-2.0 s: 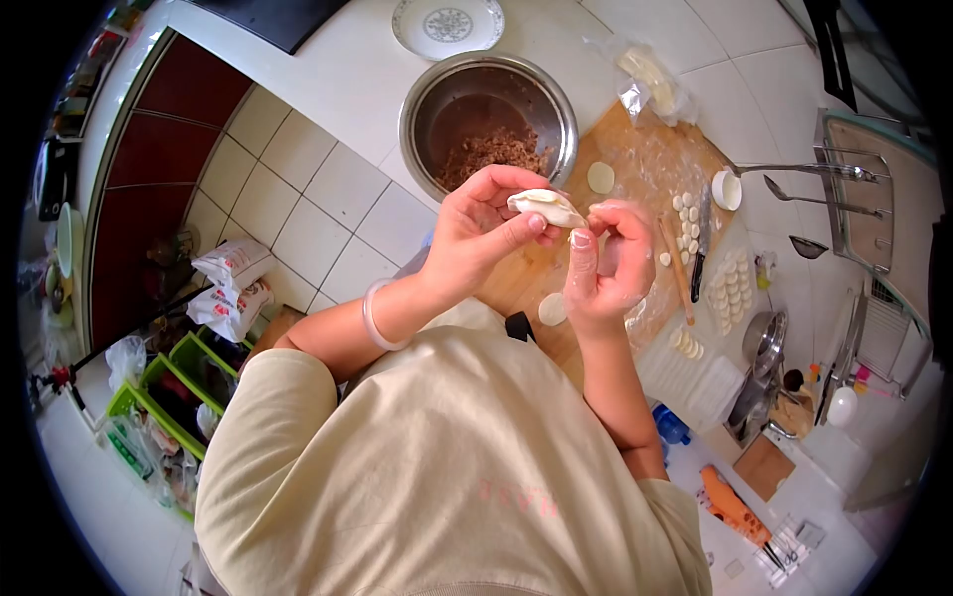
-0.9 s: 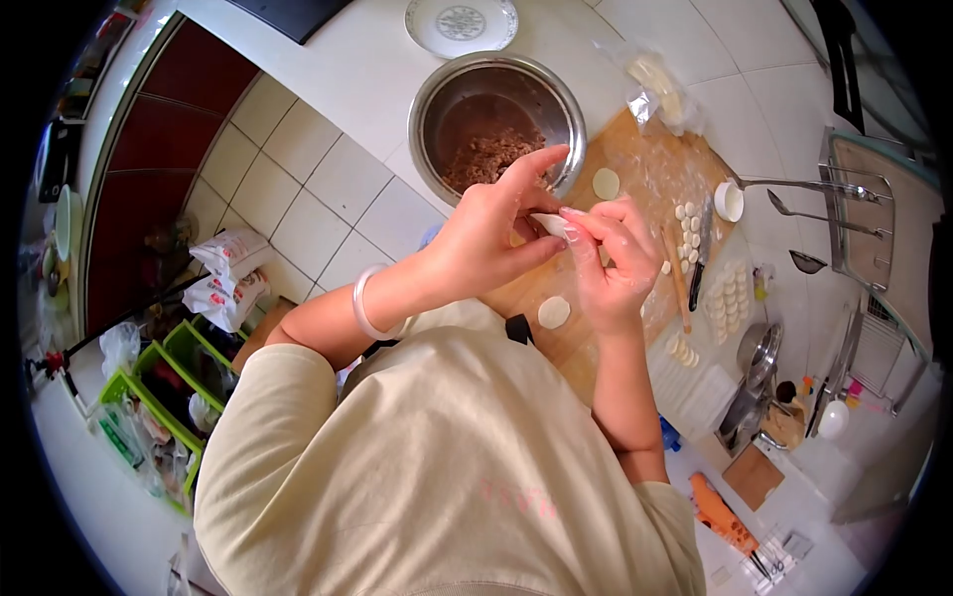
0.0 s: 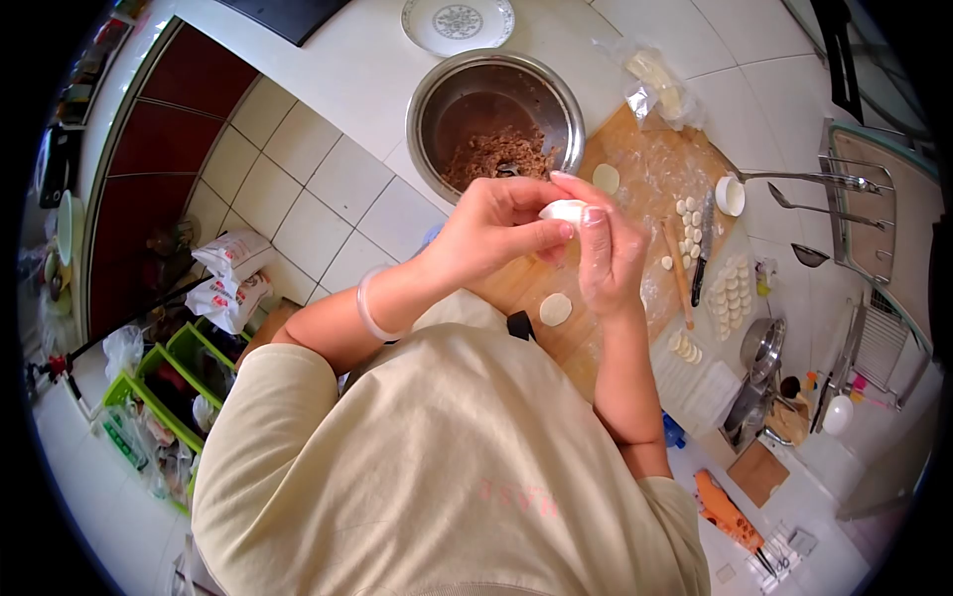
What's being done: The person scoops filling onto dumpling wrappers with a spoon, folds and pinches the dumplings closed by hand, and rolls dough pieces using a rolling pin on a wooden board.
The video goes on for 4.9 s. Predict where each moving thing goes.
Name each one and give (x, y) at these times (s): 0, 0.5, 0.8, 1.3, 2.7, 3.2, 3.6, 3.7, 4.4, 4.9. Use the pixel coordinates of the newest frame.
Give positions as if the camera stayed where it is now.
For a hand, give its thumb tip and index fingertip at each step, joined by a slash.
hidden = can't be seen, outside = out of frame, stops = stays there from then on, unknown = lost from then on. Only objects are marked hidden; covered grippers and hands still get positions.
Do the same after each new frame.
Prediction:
white dumpling: (566, 212) (561, 218) (562, 221) (564, 236) (673, 311) (699, 357) (643, 377) (634, 373) (631, 338) (666, 375)
left hand: (567, 226)/(582, 212) (565, 189)/(590, 175) (563, 189)/(596, 197) (565, 204)/(607, 215) (650, 289)/(659, 283) (684, 356)/(691, 345) (634, 372)/(638, 368) (626, 368)/(626, 361) (616, 338)/(609, 335) (665, 322)/(657, 334)
right hand: (590, 207)/(566, 175) (587, 182)/(544, 187) (584, 190)/(549, 175) (595, 199)/(554, 198) (653, 311)/(693, 249) (691, 368)/(716, 367) (646, 386)/(665, 370) (633, 380)/(646, 366) (633, 342)/(635, 335) (672, 375)/(671, 369)

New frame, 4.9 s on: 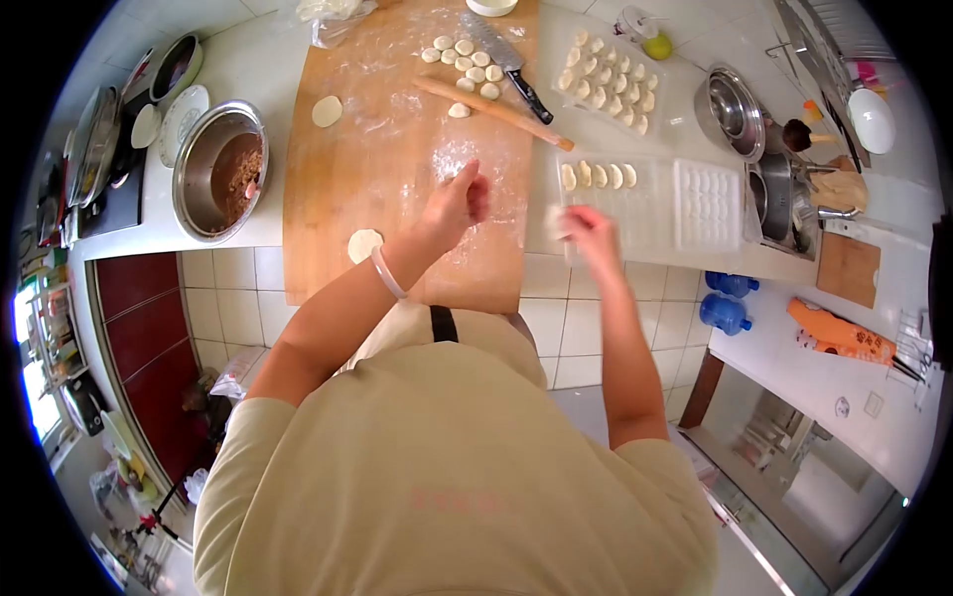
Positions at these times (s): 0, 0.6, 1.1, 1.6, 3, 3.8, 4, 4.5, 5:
white dumpling: (557, 222) (642, 170) (636, 175) stops
dumpling wrapper dough: (326, 110) (326, 110) (326, 110) (339, 113) (192, 254) (180, 237) (180, 238) (180, 209) (175, 203)
pink-handled spoon: (250, 188) (250, 188) (250, 188) (250, 188) (233, 182) (248, 195) (251, 199) (192, 194) (185, 190)
left hand: (472, 167)/(485, 187) (429, 240)/(424, 230) (396, 260)/(388, 237) (275, 274)/(268, 258) (178, 256)/(188, 241) (159, 239)/(173, 220) (158, 241)/(172, 221) (152, 219)/(169, 195) (145, 217)/(164, 189)
right hand: (562, 216)/(560, 211) (645, 170)/(651, 167) (346, 123)/(340, 105) (331, 112)/(339, 101) (213, 179)/(226, 177) (230, 185)/(238, 190) (240, 191)/(244, 202) (179, 201)/(174, 196) (171, 200)/(164, 193)

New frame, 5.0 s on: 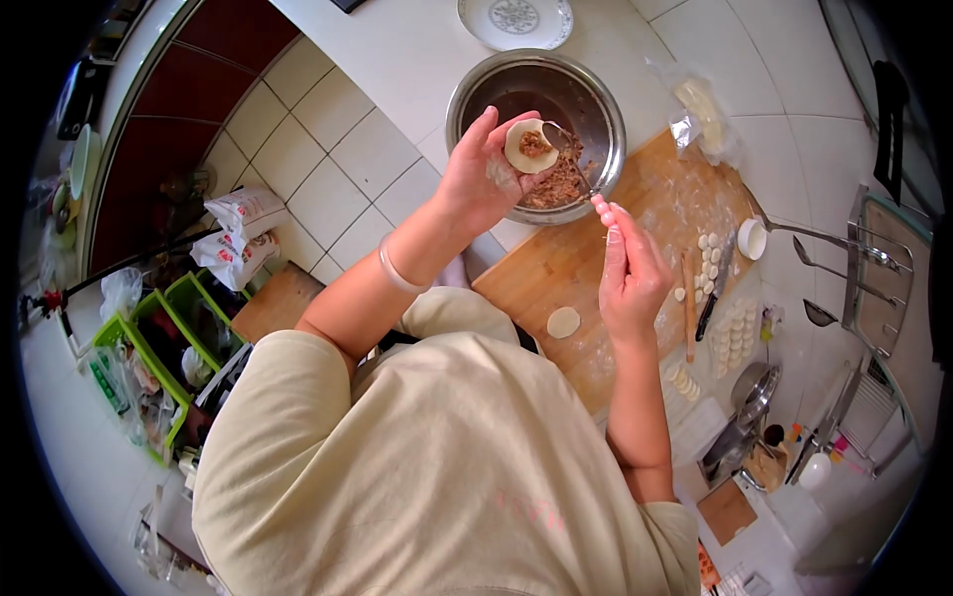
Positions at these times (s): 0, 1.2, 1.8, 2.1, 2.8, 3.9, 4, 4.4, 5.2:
dumpling wrapper dough: (532, 146) (474, 139) (442, 201) (493, 218) (487, 245) (540, 198) (540, 196) (507, 185) (572, 226)
pink-handled spoon: (590, 191) (546, 204) (543, 212) (549, 227) (531, 273) (587, 245) (581, 243) (560, 195) (552, 188)
left hand: (492, 107)/(539, 115) (431, 111)/(478, 112) (412, 174)/(449, 178) (472, 182)/(502, 193) (463, 207)/(503, 222) (513, 146)/(560, 170) (513, 148)/(560, 170) (481, 145)/(516, 156) (578, 243)/(591, 210)
right hand: (612, 224)/(613, 202) (566, 207)/(559, 204) (565, 216)/(557, 211) (572, 240)/(562, 230) (554, 299)/(551, 277) (611, 278)/(612, 257) (611, 276)/(613, 255) (571, 211)/(572, 202) (585, 241)/(590, 236)

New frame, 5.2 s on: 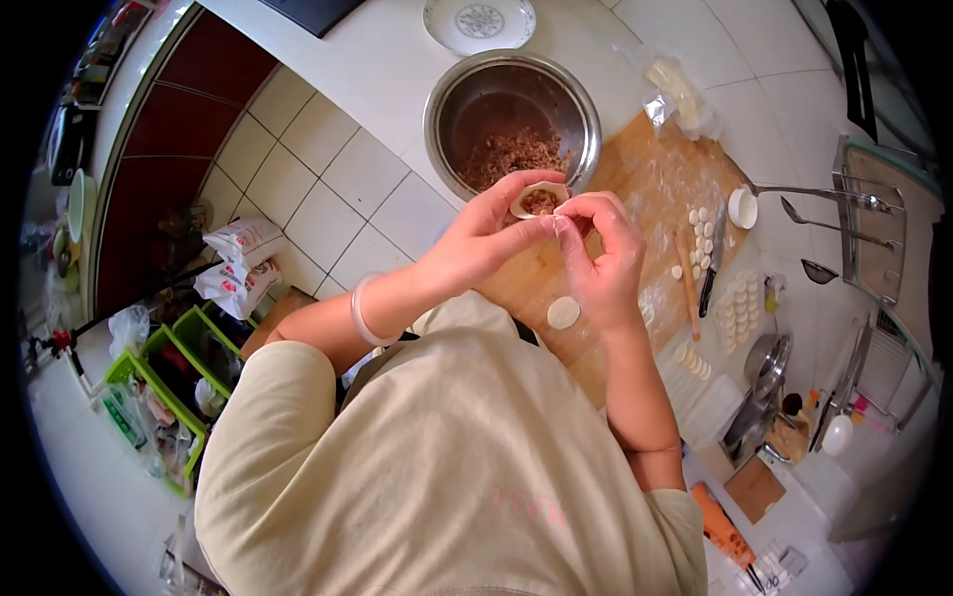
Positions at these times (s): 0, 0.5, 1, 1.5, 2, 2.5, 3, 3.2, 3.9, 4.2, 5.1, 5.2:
dumpling wrapper dough: (541, 201) (538, 224) (546, 226) (544, 227) (543, 223) (559, 213) (565, 220) (576, 221) (580, 221) (586, 228) (588, 243) (579, 235)
left hand: (551, 218)/(563, 187) (553, 235)/(560, 179) (546, 243)/(567, 173) (546, 241)/(564, 167) (552, 241)/(563, 154) (562, 230)/(566, 163) (570, 236)/(577, 208) (568, 234)/(576, 206) (564, 230)/(576, 201) (567, 237)/(582, 208) (576, 248)/(593, 234) (576, 247)/(593, 234)
right hand: (558, 215)/(562, 210) (561, 225)/(567, 215) (561, 232)/(569, 215) (552, 229)/(558, 222) (548, 226)/(556, 212) (584, 221)/(597, 208) (579, 226)/(593, 213) (581, 221)/(601, 204) (610, 228)/(623, 219) (610, 236)/(628, 221) (593, 255)/(584, 173) (591, 241)/(574, 182)

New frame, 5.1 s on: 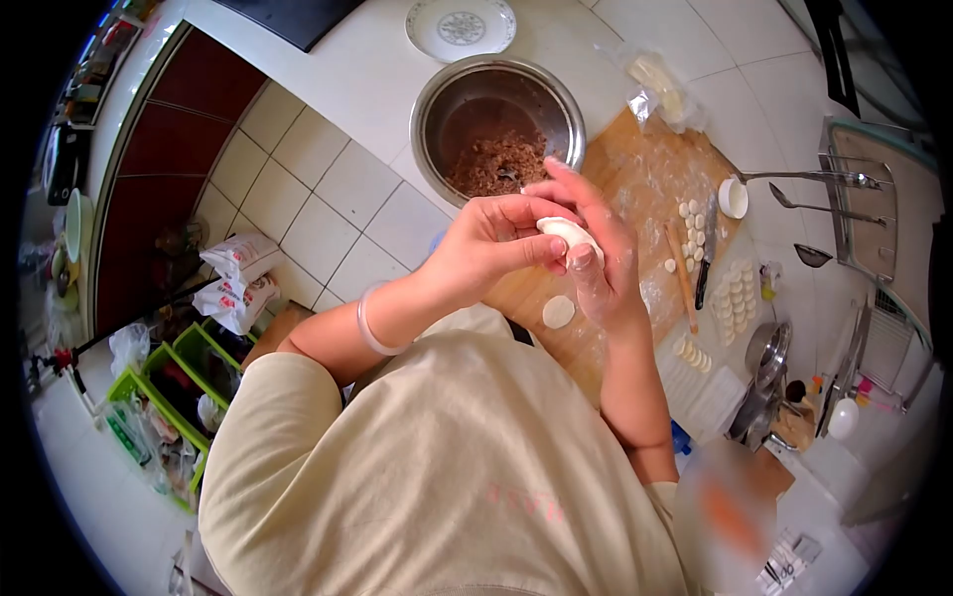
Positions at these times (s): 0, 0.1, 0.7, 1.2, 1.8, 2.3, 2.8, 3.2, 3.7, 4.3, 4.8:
dumpling wrapper dough: (570, 234) (560, 228) (567, 217) (562, 229) (588, 252) (662, 260) (679, 333) (686, 358) (633, 370) (621, 322) (626, 318)
left hand: (558, 240)/(576, 226) (559, 239)/(576, 226) (558, 199)/(578, 179) (559, 202)/(597, 210) (599, 229)/(623, 236) (647, 250)/(666, 230) (679, 334)/(685, 329) (692, 371)/(702, 364) (636, 369)/(639, 365) (596, 339)/(594, 333) (632, 319)/(629, 321)
right hand: (573, 243)/(562, 166) (571, 231)/(553, 176) (599, 187)/(549, 200) (581, 203)/(547, 184) (616, 213)/(565, 209) (712, 275)/(648, 246) (679, 348)/(731, 294) (707, 383)/(720, 384) (651, 385)/(666, 374) (633, 329)/(635, 323) (639, 331)/(640, 323)

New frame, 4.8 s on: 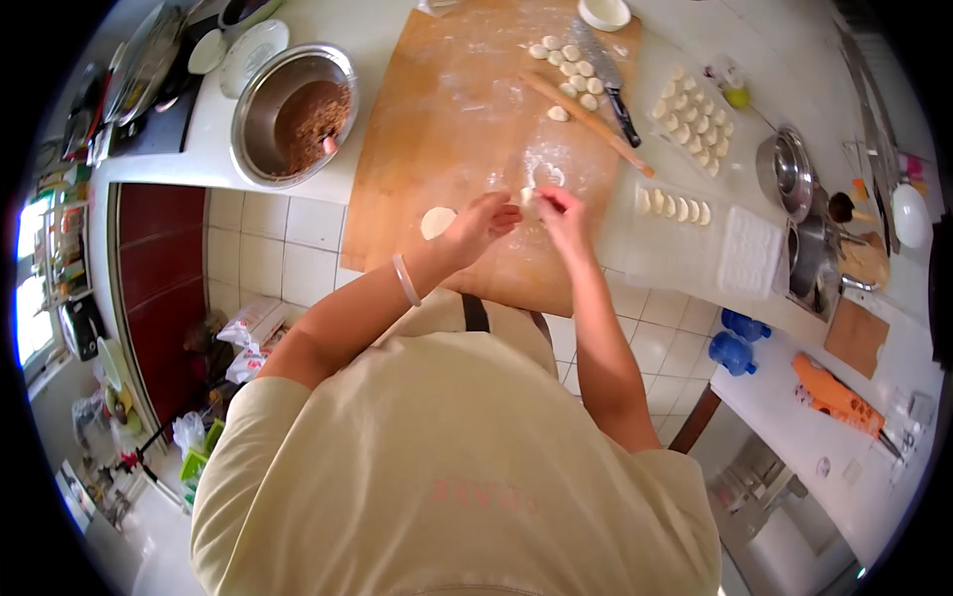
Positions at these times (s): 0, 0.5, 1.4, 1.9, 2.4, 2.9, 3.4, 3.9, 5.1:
dumpling wrapper dough: (529, 197) (690, 225) (639, 230) (636, 229) (636, 229) (636, 229) hidden hidden hidden
round dumpling wrapper: (438, 223) (438, 223) (438, 223) (438, 223) (439, 231) (412, 216) (276, 197) (236, 188) (229, 184)
pink-handled spoon: (329, 143) (329, 143) (329, 143) (329, 143) (329, 143) (329, 143) (328, 143) (316, 115) (345, 149)
left hand: (500, 190)/(513, 196) (552, 187)/(551, 201) (515, 173)/(513, 123) (454, 202)/(462, 184) (385, 217)/(385, 200) (355, 225)/(363, 211) (262, 184)/(281, 169) (218, 182)/(233, 167) (208, 180)/(224, 164)
right hand: (534, 200)/(534, 191) (695, 221)/(694, 217) (633, 229)/(634, 229) (525, 225)/(526, 226) (439, 228)/(436, 209) (420, 215)/(420, 207) (290, 153)/(294, 145) (268, 121)/(287, 114) (315, 140)/(314, 152)

